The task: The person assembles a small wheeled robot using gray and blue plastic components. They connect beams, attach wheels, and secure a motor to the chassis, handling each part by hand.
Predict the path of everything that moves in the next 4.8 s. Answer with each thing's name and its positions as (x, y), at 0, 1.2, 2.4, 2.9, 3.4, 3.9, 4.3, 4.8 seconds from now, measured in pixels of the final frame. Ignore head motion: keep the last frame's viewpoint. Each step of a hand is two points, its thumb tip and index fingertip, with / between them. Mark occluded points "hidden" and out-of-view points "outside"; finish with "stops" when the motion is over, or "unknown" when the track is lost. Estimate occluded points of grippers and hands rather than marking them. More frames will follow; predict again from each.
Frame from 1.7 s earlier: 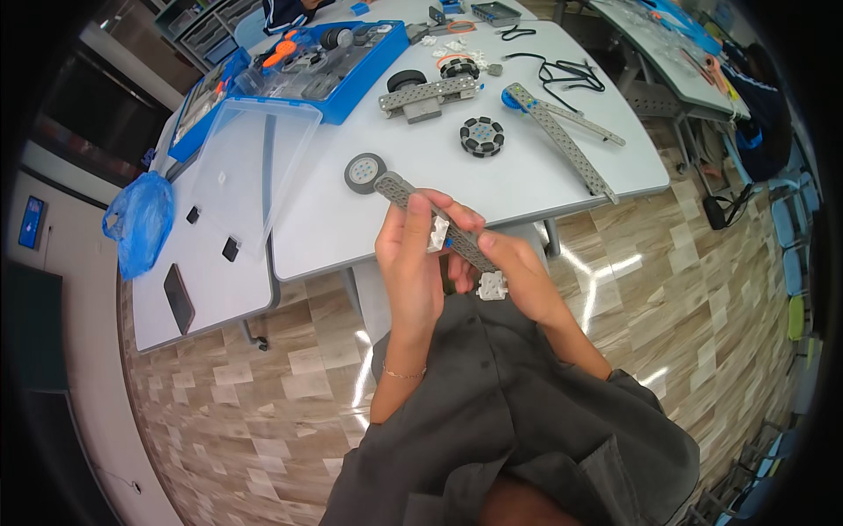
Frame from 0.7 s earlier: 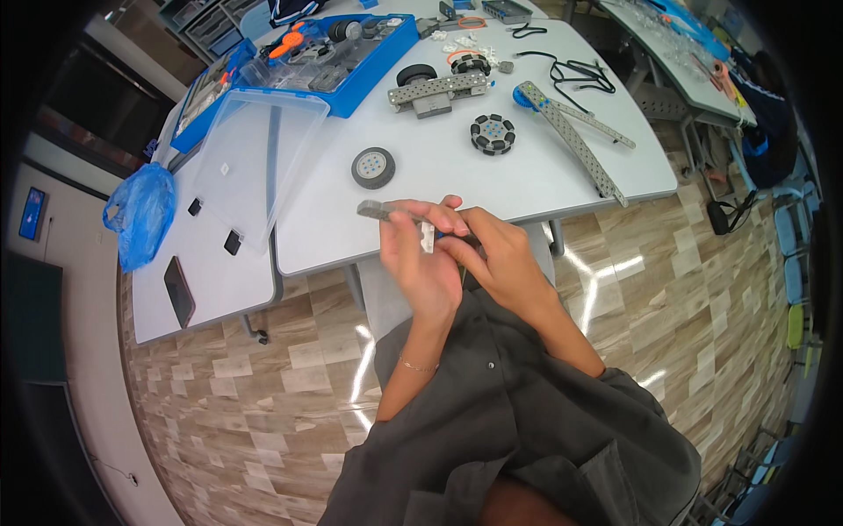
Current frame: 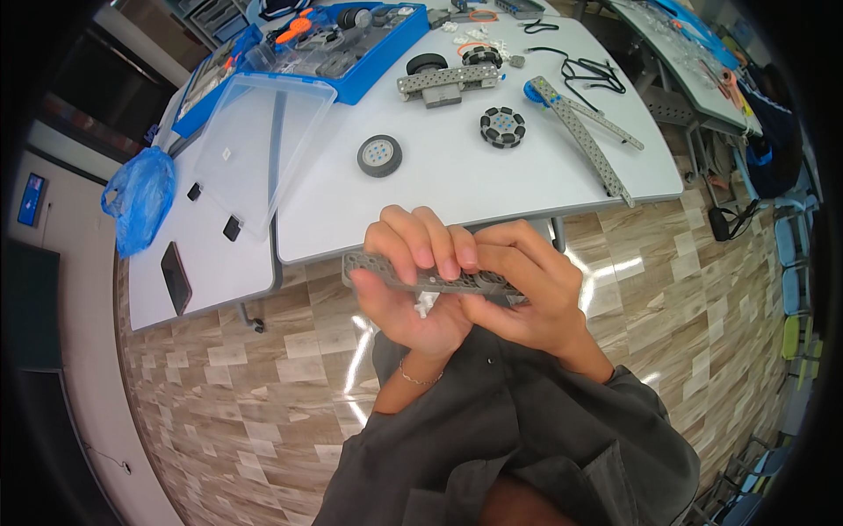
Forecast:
gray perforated beam: (432, 280) (464, 274) (444, 315) (434, 306) (389, 248) (391, 207) (369, 213) (399, 212)
white plastic connector: (425, 302) (460, 264) (500, 48) hidden hidden hidden hidden hidden
white plastic connector: hidden (495, 338) (452, 380) (447, 375) (441, 323) (436, 291) (519, 238) hidden
small blue pin: hidden (464, 286) (438, 322) (426, 314) (390, 260) (377, 237) (369, 223) (395, 222)
left hand: (324, 277)/(401, 276) (428, 201)/(460, 231) (417, 245)/(450, 275) (400, 233)/(438, 262) (314, 186)/(377, 195) (359, 194)/(420, 209) (333, 195)/(383, 208) (353, 196)/(418, 208)
right hand: (463, 290)/(467, 258) (468, 270)/(465, 251) (508, 53)/(503, 47) (474, 20)/(468, 11) (452, 331)/(439, 305) (447, 287)/(437, 273) (527, 228)/(502, 216) (452, 39)/(446, 27)

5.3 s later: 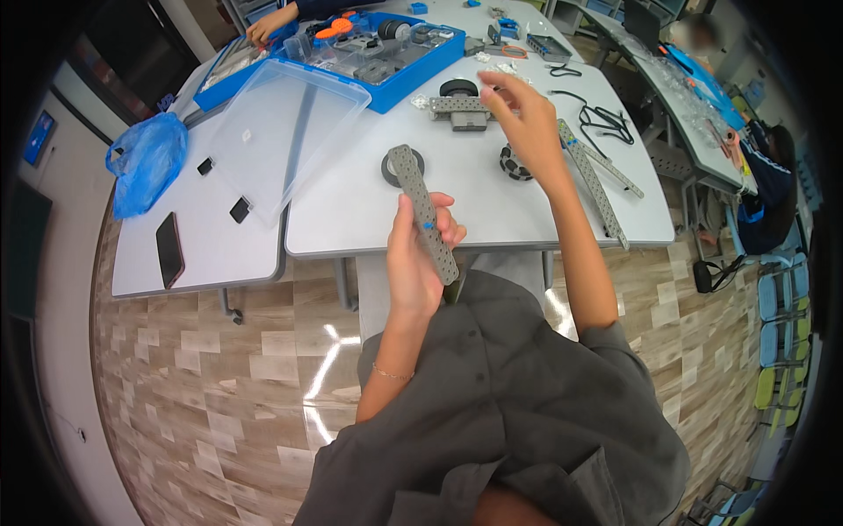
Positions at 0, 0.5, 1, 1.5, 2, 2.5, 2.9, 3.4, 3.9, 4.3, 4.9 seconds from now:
gray perforated beam: (424, 214) (438, 214) (433, 215) (435, 223) (431, 224) (443, 225) (435, 236) (435, 242) (439, 241) (448, 255) (436, 235)
small blue pin: (428, 226) (453, 226) hidden hidden hidden hidden hidden hidden hidden hidden hidden
left hand: (398, 196)/(442, 204) (442, 209)/(439, 216) (439, 212)/(443, 200) (446, 216)/(443, 200) (434, 214)/(440, 202) (463, 221)/(451, 204) (446, 223)/(441, 203) (451, 231)/(438, 212) (467, 244)/(446, 213) (461, 264)/(461, 229) (425, 225)/(440, 208)
right hand: (486, 96)/(484, 80) (453, 269)/(456, 239) (462, 272)/(463, 239) (461, 267)/(460, 235) (467, 269)/(462, 235) (467, 271)/(462, 236) (481, 259)/(466, 237) (481, 262)/(470, 256) (470, 280)/(471, 251) (468, 279)/(473, 253) (468, 277)/(465, 243)

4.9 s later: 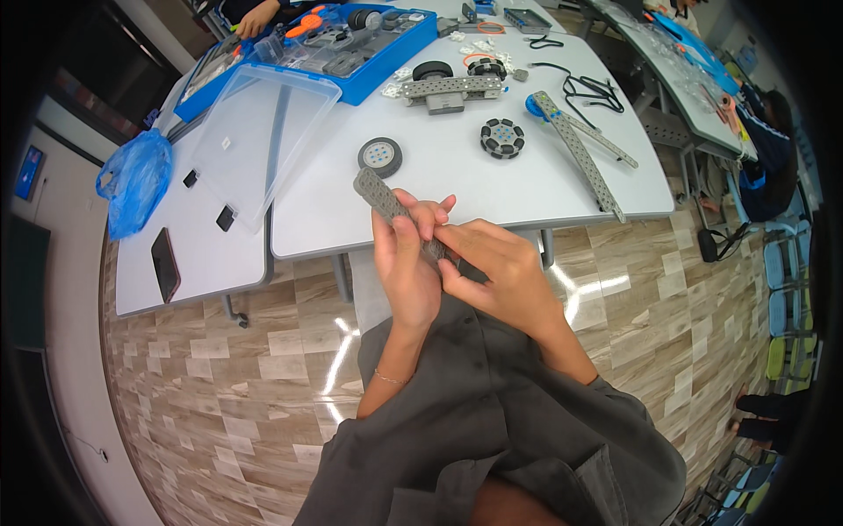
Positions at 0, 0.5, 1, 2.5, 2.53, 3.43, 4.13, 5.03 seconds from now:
gray perforated beam: (411, 226) (416, 222) (416, 229) (440, 209) (439, 209) (440, 209) (438, 205) (508, 167)
left hand: (396, 217)/(412, 197) (428, 214)/(426, 200) (420, 218)/(424, 201) (436, 216)/(457, 204) (435, 217)/(456, 204) (433, 227)/(442, 215) (434, 221)/(445, 212) (451, 167)/(444, 176)
right hand: (451, 265)/(443, 231) (448, 264)/(442, 229) (454, 260)/(444, 228) (463, 239)/(448, 227) (462, 240)/(449, 226) (469, 244)/(465, 237) (467, 244)/(466, 232) (526, 205)/(514, 202)

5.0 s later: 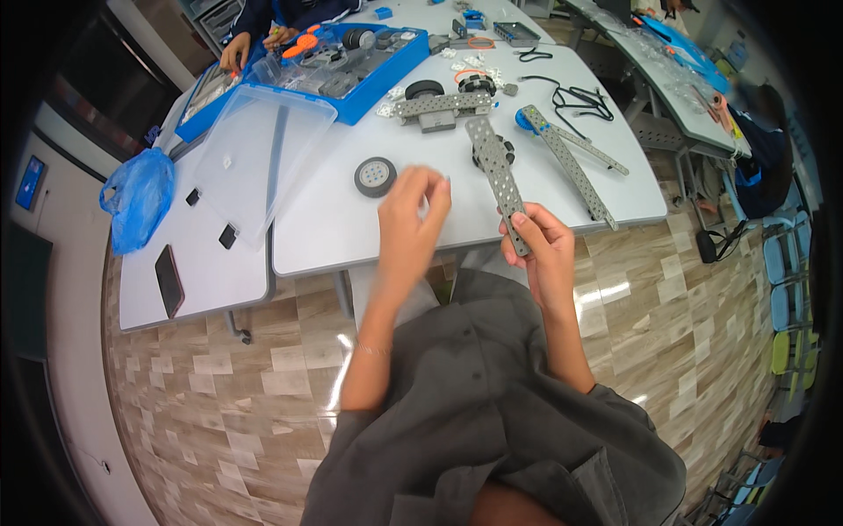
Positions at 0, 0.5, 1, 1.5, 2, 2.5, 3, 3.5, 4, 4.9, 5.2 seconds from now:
gray perforated beam: (499, 181) (518, 185) (507, 188) (519, 185) (518, 185) (491, 144) (425, 134) (431, 138) stops
gray chassis assembly with motor and wheels: (444, 105) (444, 105) (444, 105) (452, 106) (447, 106) (316, 165) (292, 266) (300, 263) (306, 262) (296, 231) (296, 231)
small gray plate: hidden hidden hidden hidden hidden hidden hidden (458, 126) (460, 134) (448, 219) (435, 268)
left hand: (443, 185)/(437, 193) (444, 76)/(437, 76) (444, 84)/(439, 88) (450, 82)/(440, 82) (427, 88)/(416, 84) (271, 184)/(287, 174) (278, 297)/(288, 273) (294, 290)/(307, 265) (300, 286)/(306, 273) (283, 272)/(279, 263) (422, 271)/(423, 261)
right hand: (517, 218)/(505, 215) (526, 214)/(510, 215) (516, 220)/(502, 222) (525, 214)/(510, 217) (529, 212)/(515, 216) (494, 177)/(494, 166) (444, 154)/(449, 133) (464, 101)/(458, 102) (461, 142)/(462, 128) (454, 220)/(438, 212) (437, 277)/(427, 263)

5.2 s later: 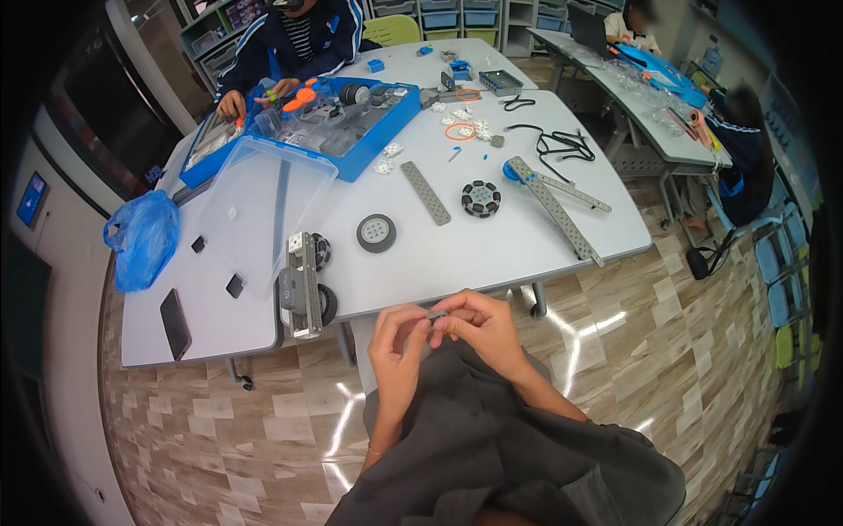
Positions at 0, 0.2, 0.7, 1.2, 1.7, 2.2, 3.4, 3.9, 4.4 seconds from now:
small gray plate: (436, 316) (431, 324) (429, 320) (422, 313) (434, 237) hidden (425, 166) stops
left hand: (424, 320)/(424, 310) (421, 322)/(421, 318) (423, 322)/(421, 321) (416, 318)/(413, 315) (424, 237)/(422, 236) (428, 157)/(426, 162) (422, 159)/(419, 167) (420, 160)/(422, 159) (422, 154)/(435, 157)
right hand: (439, 325)/(429, 312) (439, 329)/(431, 318) (441, 320)/(432, 316) (434, 320)/(428, 311) (440, 244)/(440, 237) (433, 167)/(434, 160) (426, 173)/(434, 164) (436, 157)/(432, 153) (437, 159)/(437, 156)

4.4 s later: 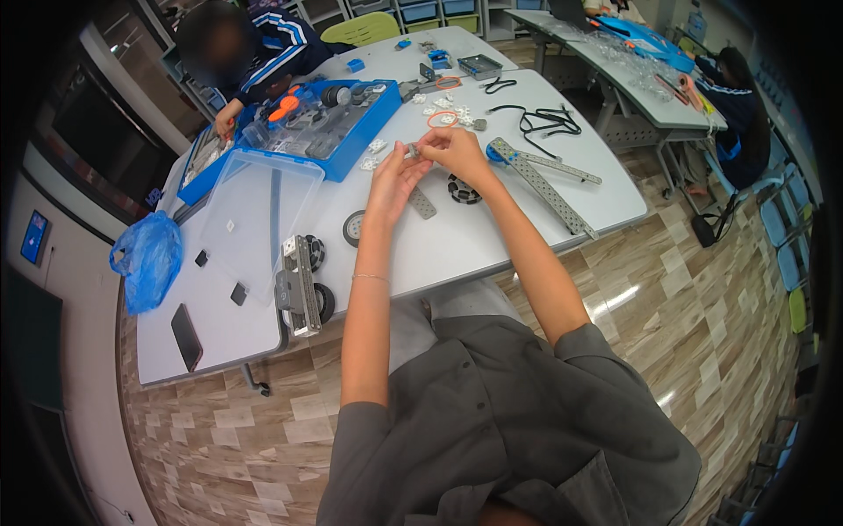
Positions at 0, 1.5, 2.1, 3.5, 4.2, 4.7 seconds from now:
left hand: (404, 146)/(418, 148) (413, 153)/(423, 155) (403, 148)/(419, 151) (394, 152)/(406, 151) stops
right hand: (420, 149)/(420, 147) (417, 163)/(424, 156) (430, 136)/(425, 136) (399, 167)/(411, 162) stops

